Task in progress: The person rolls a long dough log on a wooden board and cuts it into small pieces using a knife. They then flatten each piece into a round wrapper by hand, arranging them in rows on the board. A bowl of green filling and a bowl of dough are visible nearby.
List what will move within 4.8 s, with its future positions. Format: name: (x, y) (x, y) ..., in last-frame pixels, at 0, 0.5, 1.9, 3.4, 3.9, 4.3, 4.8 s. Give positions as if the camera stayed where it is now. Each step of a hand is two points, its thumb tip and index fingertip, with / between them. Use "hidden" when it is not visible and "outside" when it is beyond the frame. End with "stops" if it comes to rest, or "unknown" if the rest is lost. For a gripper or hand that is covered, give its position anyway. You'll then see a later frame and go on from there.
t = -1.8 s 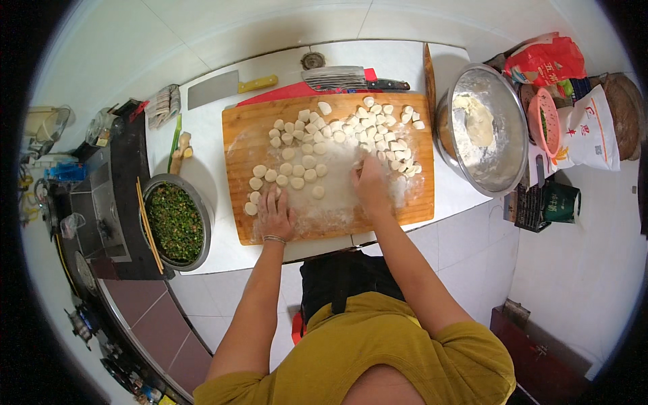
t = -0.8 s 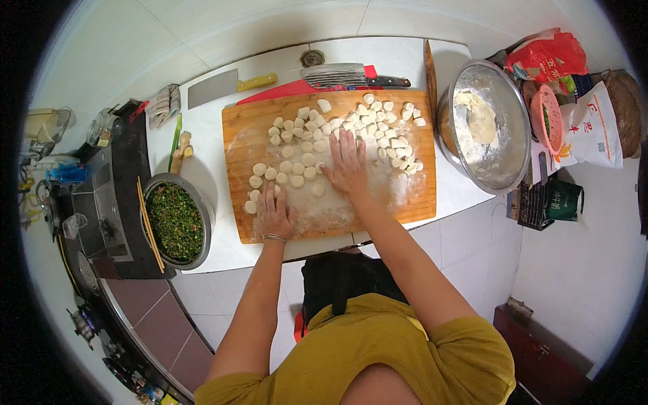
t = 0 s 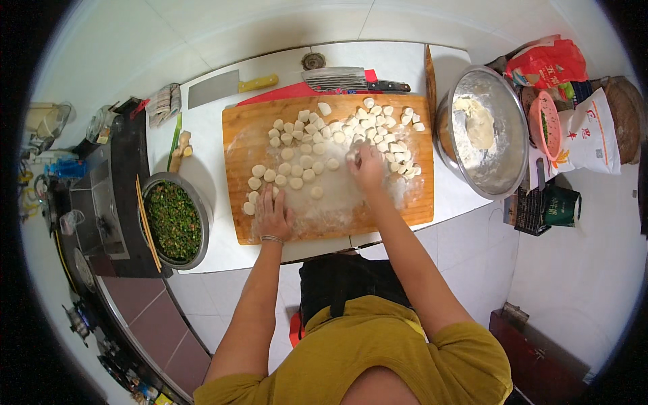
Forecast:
small dough piece: (351, 157) (350, 183) hidden (329, 158) stops
small dough piece: hidden hidden hidden (355, 182) (356, 184) (346, 182) (334, 180)
right hand: (353, 161)/(359, 150) (353, 189)/(356, 179) (326, 169)/(350, 144) (359, 184)/(359, 176) (354, 190)/(360, 178) (338, 174)/(356, 148) (339, 192)/(347, 172)

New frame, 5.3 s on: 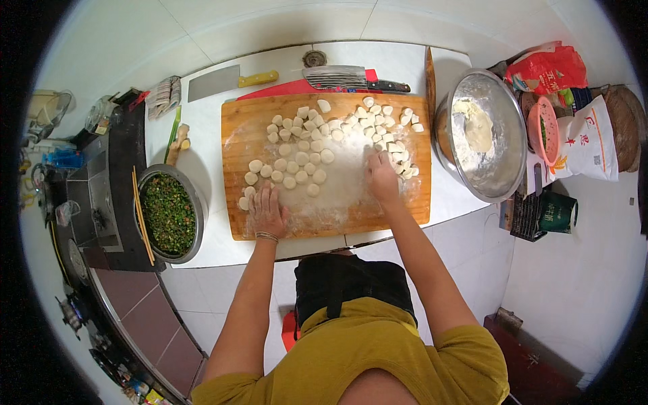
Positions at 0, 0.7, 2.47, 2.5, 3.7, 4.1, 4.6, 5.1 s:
small dough piece: hidden (350, 185) (335, 166) stops
left hand: (284, 208)/(274, 188) (284, 208)/(274, 187) (284, 206)/(273, 187) (284, 206)/(273, 187) (283, 207)/(272, 186) (283, 204)/(272, 183) (347, 211)/(349, 196) (372, 161)/(369, 150)
right hand: (368, 169)/(369, 159) (346, 187)/(356, 177) (367, 165)/(372, 155) (364, 171)/(368, 160) (355, 186)/(361, 166) (332, 172)/(354, 146) (384, 193)/(400, 178) (385, 185)/(394, 171)

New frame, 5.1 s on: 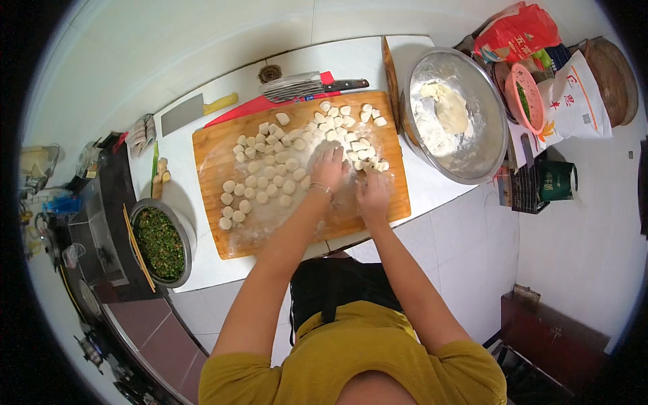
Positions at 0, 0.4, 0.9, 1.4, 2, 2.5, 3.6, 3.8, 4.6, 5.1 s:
small dough piece: (334, 191) (337, 191) hidden hidden (307, 182) stops
small dough piece: hidden (356, 171) (354, 195) (351, 195) (344, 191) hidden hidden hidden hidden hidden
small dough piece: hidden hidden hidden hidden hidden hidden (366, 156) (355, 180) (332, 200) (334, 196)
small dough piece: hidden hidden hidden hidden hidden hidden hidden hidden (281, 130) (303, 208)
left hand: (344, 163)/(339, 152) (338, 194)/(337, 187) (339, 194)/(332, 177) (337, 197)/(323, 175) (325, 211)/(324, 205) (324, 223)/(322, 205) (353, 183)/(360, 169) (312, 156)/(314, 141) (289, 144)/(285, 136) (314, 217)/(307, 210)
right hand: (360, 184)/(367, 169) (353, 175)/(359, 167) (353, 199)/(355, 184) (354, 198)/(349, 187) (345, 191)/(346, 176) (324, 184)/(335, 157) (364, 162)/(367, 149) (350, 183)/(352, 172) (333, 202)/(333, 197) (338, 202)/(329, 192)

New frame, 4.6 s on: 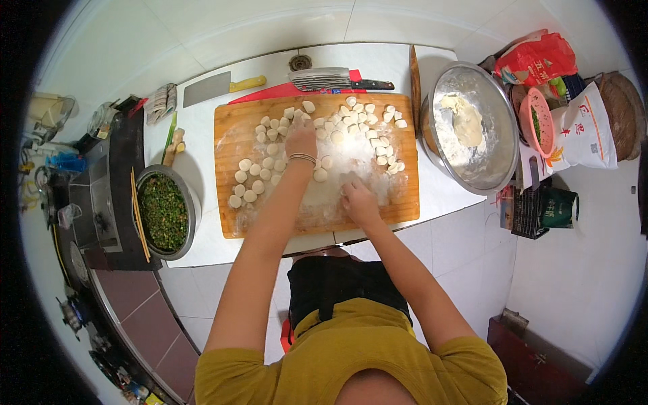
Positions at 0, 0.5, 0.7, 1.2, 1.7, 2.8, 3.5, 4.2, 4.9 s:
small dough piece: (304, 118) (314, 198) (317, 198) (319, 186) (323, 175) hidden hidden hidden hidden
small dough piece: hidden hidden hidden hidden hidden (290, 139) (341, 194) hidden hidden
left hand: (310, 133)/(307, 125) (324, 208)/(318, 201) (328, 208)/(319, 198) (337, 187)/(325, 163) (318, 211)/(321, 201) (271, 143)/(266, 135) (300, 216)/(295, 205) (315, 205)/(304, 176) (288, 197)/(287, 193)
right hand: (345, 196)/(346, 191) (349, 197)/(342, 186) (349, 196)/(343, 184) (353, 172)/(364, 152) (338, 189)/(351, 167) (297, 138)/(302, 127) (339, 199)/(342, 188) (320, 177)/(347, 157) (351, 176)/(357, 161)

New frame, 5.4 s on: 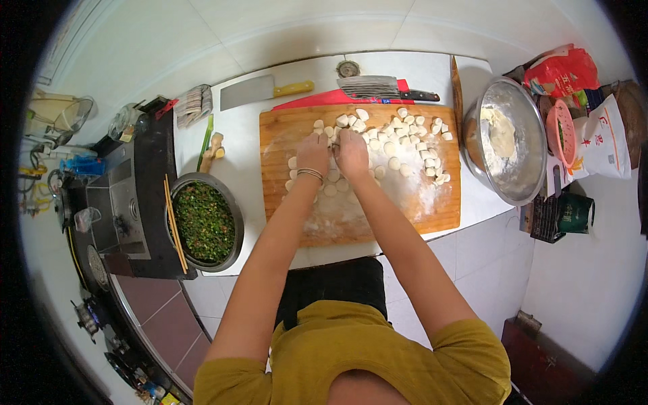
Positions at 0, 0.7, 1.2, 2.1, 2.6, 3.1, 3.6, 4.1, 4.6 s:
small dough piece: (335, 148) (391, 202) (391, 202) (395, 202) (395, 201) hidden hidden hidden hidden
small dough piece: hidden (316, 97) (336, 139) (371, 216) (368, 211) hidden hidden hidden hidden
left hand: (327, 148)/(325, 141) (343, 220)/(345, 211) (316, 97)/(310, 90) (369, 220)/(369, 209) (374, 223)/(374, 212) (391, 210)/(387, 188) (371, 227)/(373, 219) (317, 148)/(318, 140) (332, 148)/(331, 142)
right hand: (338, 145)/(341, 137) (392, 203)/(395, 193) (389, 207)/(393, 197) (396, 205)/(397, 194) (394, 202)/(398, 193) (401, 185)/(420, 168) (388, 193)/(407, 177) (386, 174)/(393, 159) (361, 144)/(361, 135)

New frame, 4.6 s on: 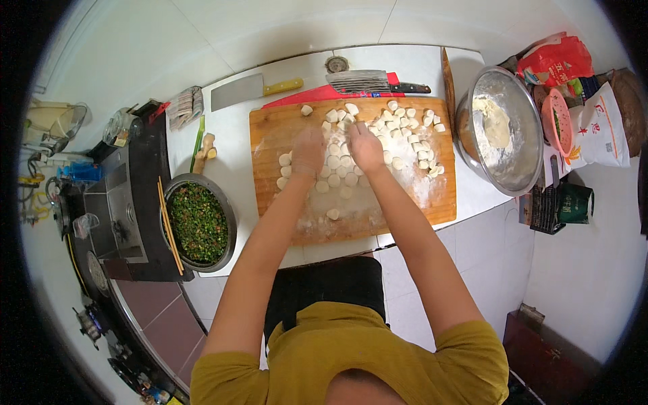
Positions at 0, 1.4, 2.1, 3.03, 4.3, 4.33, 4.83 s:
left hand: (323, 145)/(321, 138) (335, 205)/(318, 179) (353, 203)/(339, 175) (325, 176)/(321, 153) (349, 225)/(343, 212) (350, 225)/(344, 209) (360, 213)/(352, 185)
right hand: (351, 139)/(352, 130) (378, 181)/(402, 161) (389, 185)/(409, 167) (359, 138)/(369, 114) (386, 209)/(392, 200) (387, 208)/(393, 199) (368, 186)/(399, 170)

